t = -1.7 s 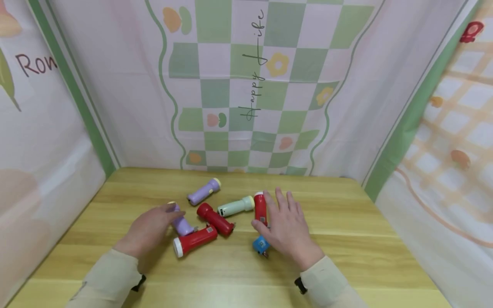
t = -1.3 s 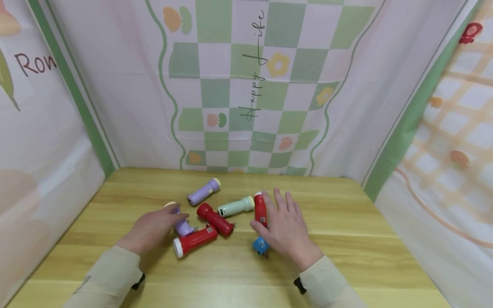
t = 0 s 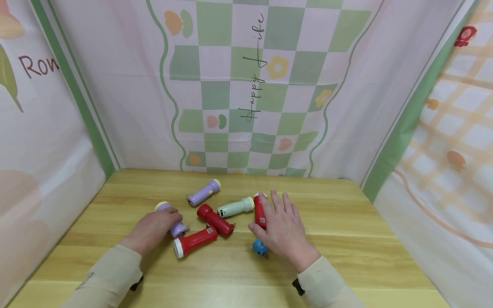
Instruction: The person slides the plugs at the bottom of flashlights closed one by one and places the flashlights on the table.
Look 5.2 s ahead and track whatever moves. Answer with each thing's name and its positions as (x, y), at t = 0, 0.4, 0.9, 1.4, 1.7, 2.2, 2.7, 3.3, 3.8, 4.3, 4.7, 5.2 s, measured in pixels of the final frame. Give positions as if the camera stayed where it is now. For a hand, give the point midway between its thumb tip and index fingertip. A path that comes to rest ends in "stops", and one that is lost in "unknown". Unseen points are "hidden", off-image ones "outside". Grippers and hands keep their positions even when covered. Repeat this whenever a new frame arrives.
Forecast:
purple flashlight with yellow rim: (171, 220) (166, 216) (162, 210) (169, 207) (178, 208) (192, 213) (203, 218) (212, 223) (216, 228) (219, 231) (224, 234) (227, 238)
left hand: (187, 223) (184, 218) (180, 214) (189, 213) (199, 212) (213, 214) (222, 220) (229, 222) (234, 227) (239, 228) stops

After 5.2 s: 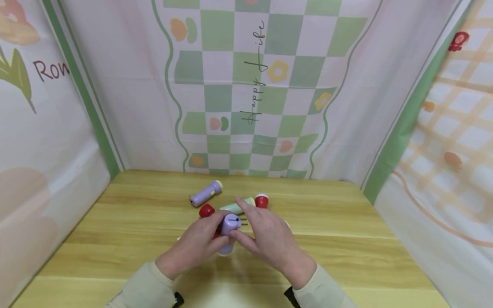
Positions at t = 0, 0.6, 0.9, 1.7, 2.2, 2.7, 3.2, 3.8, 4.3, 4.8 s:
right hand: (243, 216) (243, 220) (243, 221) (244, 224) (245, 225) (245, 227) (244, 230) stops

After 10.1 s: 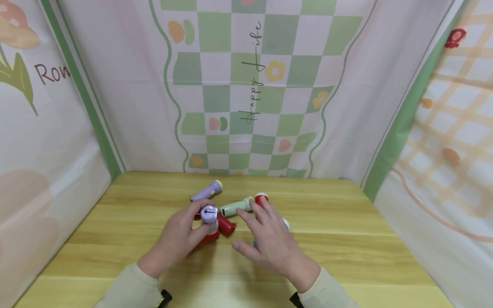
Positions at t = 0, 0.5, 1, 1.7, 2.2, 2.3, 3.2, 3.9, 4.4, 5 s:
purple flashlight with yellow rim: (210, 220) (189, 208) (171, 204) (163, 206) (163, 208) (163, 208) (161, 212) stops
left hand: (225, 215) (204, 205) (186, 201) (177, 204) (177, 208) (177, 209) (176, 216) (171, 224) stops

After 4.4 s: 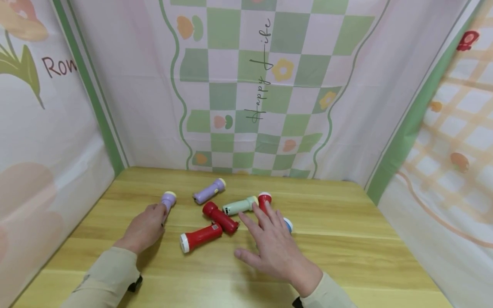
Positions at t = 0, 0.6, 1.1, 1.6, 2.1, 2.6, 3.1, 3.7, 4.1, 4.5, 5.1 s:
left hand: (175, 221) (177, 219) (177, 220) (179, 220) (180, 211) (196, 214) (217, 226) (219, 238) stops

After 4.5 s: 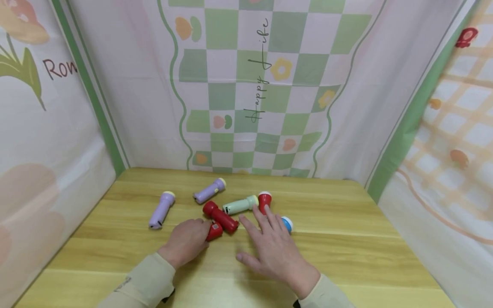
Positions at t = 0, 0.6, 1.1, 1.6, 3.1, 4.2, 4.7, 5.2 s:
red flashlight with white rim: (203, 236) (203, 238) (205, 239) (211, 240) (226, 246) (230, 246) stops
left hand: (218, 236) (218, 239) (222, 237) (230, 239) (245, 248) (248, 245) (251, 245) (253, 245)

